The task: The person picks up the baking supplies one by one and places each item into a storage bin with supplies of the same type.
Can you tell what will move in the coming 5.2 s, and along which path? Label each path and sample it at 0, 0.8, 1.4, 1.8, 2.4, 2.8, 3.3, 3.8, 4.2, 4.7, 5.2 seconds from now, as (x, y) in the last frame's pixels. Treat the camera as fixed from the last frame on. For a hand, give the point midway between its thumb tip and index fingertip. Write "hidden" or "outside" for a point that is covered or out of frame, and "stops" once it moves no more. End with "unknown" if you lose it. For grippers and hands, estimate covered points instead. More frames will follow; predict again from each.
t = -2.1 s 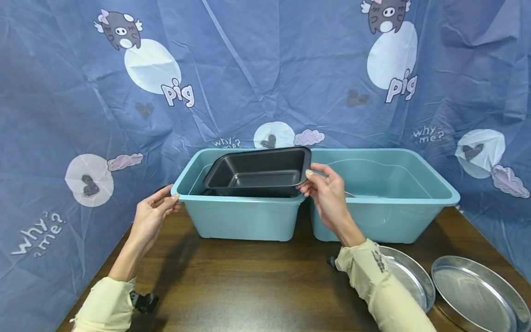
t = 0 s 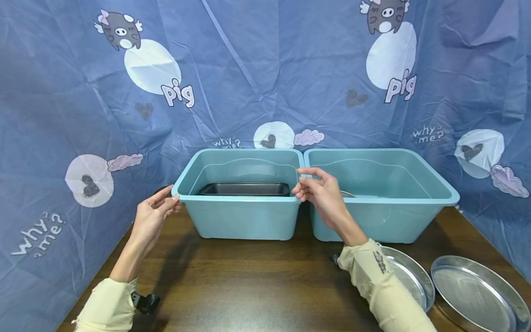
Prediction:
left hand: (180, 190) (180, 189) (178, 203) (190, 214) (218, 219) (236, 222) (264, 225) (290, 232) (305, 238) (317, 243) (327, 244)
right hand: (293, 174) (297, 178) (303, 181) (314, 183) (344, 183) (364, 186) (385, 189) (403, 191) (417, 192) (438, 188) (445, 189)

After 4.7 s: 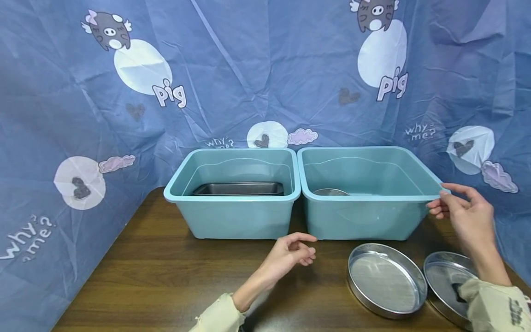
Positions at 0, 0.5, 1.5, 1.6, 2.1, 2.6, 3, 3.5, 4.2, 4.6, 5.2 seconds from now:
round metal sieve: (387, 279) (387, 279) (387, 279) (387, 279) (386, 277) (386, 277) (386, 277) (387, 281) (390, 278) (390, 273) (393, 262)
left hand: (310, 242) (320, 243) (340, 254) (341, 255) (345, 259) (347, 260) (347, 260) (347, 263) (348, 260) (349, 254) (350, 243)

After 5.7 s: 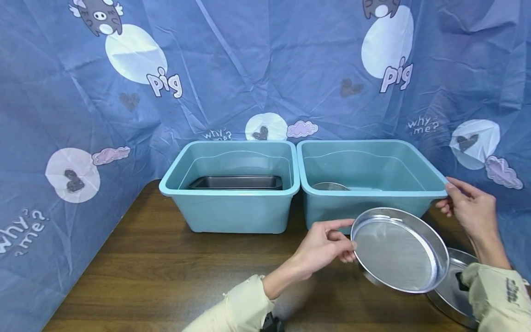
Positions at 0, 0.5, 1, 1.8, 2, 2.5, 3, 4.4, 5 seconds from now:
round metal sieve: (399, 251) (402, 235) (398, 212) (377, 179) (375, 174) (372, 170) (368, 168) (331, 185) (331, 185)
left hand: (351, 229) (350, 216) (344, 196) (332, 173) (330, 170) (330, 167) (329, 163) (328, 162) (339, 168)

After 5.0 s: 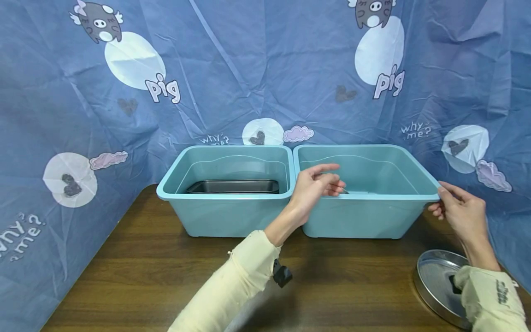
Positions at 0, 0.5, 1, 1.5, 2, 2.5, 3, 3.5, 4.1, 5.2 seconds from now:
left hand: (334, 171) (344, 184) (352, 202) (359, 222) (366, 234) (370, 240) (380, 248) (385, 250) (392, 255) (410, 265)

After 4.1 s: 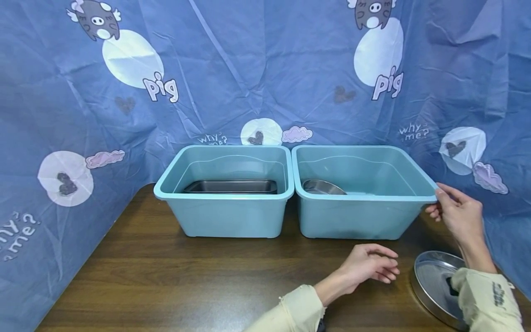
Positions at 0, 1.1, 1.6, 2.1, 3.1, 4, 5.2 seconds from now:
round metal sieve: (460, 289) (460, 289) (458, 289) (458, 289) (457, 288) (451, 285) (430, 278)
left hand: (390, 256) (408, 266) (411, 270) (414, 270) (411, 268) (405, 263) (387, 256)

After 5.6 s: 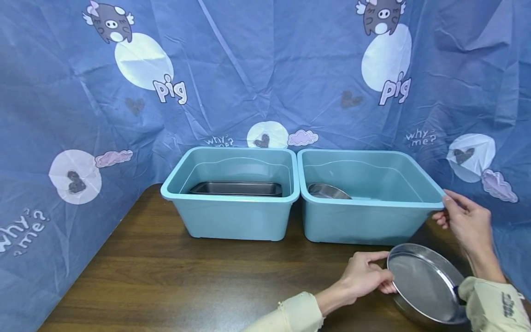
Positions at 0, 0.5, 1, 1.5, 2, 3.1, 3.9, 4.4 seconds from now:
round metal sieve: (429, 283) (417, 280) (411, 275) (406, 274) (401, 270) (403, 262) (408, 260) (404, 250)
left hand: (385, 260) (376, 256) (370, 253) (365, 250) (359, 247) (359, 239) (362, 236) (358, 228)

